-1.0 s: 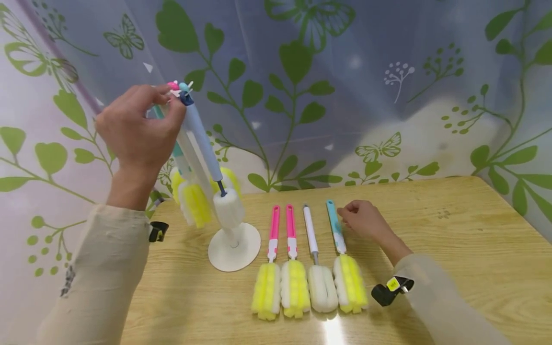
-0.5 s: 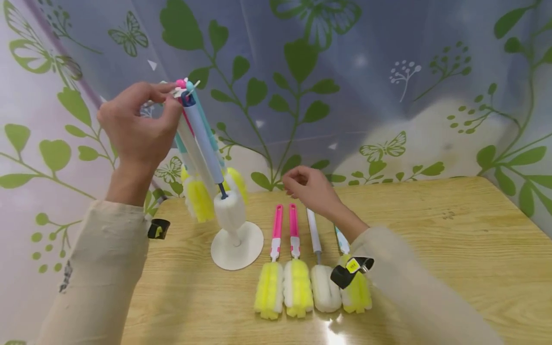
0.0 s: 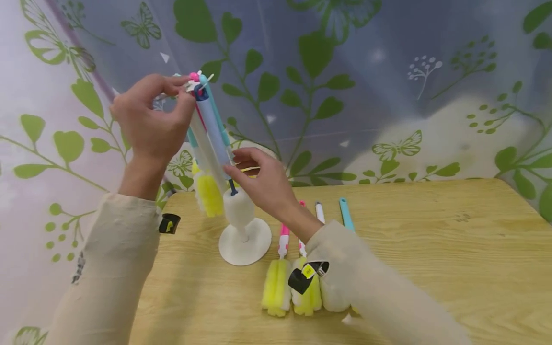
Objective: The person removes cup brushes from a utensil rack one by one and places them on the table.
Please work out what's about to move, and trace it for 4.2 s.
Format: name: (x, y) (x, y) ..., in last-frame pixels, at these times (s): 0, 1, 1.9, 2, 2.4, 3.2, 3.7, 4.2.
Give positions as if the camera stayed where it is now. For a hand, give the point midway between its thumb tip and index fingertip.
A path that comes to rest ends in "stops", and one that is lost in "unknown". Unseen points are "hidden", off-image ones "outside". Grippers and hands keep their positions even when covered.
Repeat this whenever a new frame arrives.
white sponge brush with pale blue handle: (223, 159) (225, 157) (354, 140) (372, 145) (399, 186) (389, 247) (388, 249) (378, 243)
right hand: (232, 162) (229, 162) (346, 148) (362, 152) (390, 182) (378, 232) (375, 238) (384, 225)

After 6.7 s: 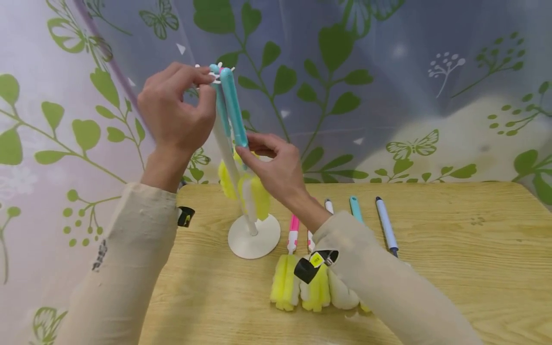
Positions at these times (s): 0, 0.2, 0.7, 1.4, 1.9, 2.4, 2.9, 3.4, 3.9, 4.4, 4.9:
yellow sponge brush with teal handle: (242, 147) (250, 141) (320, 132) (454, 159) (451, 220) (431, 250) (424, 252) (425, 252) (420, 246) stops
yellow sponge brush with pink handle: (243, 128) (243, 128) (243, 128) (243, 128) (243, 128) (243, 128) (243, 128) (243, 128) (243, 128) (243, 128) (256, 131)
left hand: (211, 85) (210, 86) (222, 88) (217, 86) stops
right hand: (242, 145) (251, 143) (315, 135) (439, 155) (437, 200) (414, 227) (406, 231) (414, 226) (395, 185) (307, 156) (252, 138)

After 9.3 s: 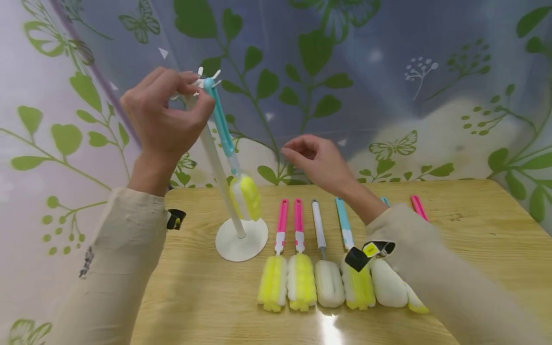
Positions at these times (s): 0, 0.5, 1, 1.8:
yellow sponge brush with teal handle: (230, 153) (230, 152) (230, 151) (323, 120)
right hand: (285, 153) (234, 150) (228, 150) (316, 127)

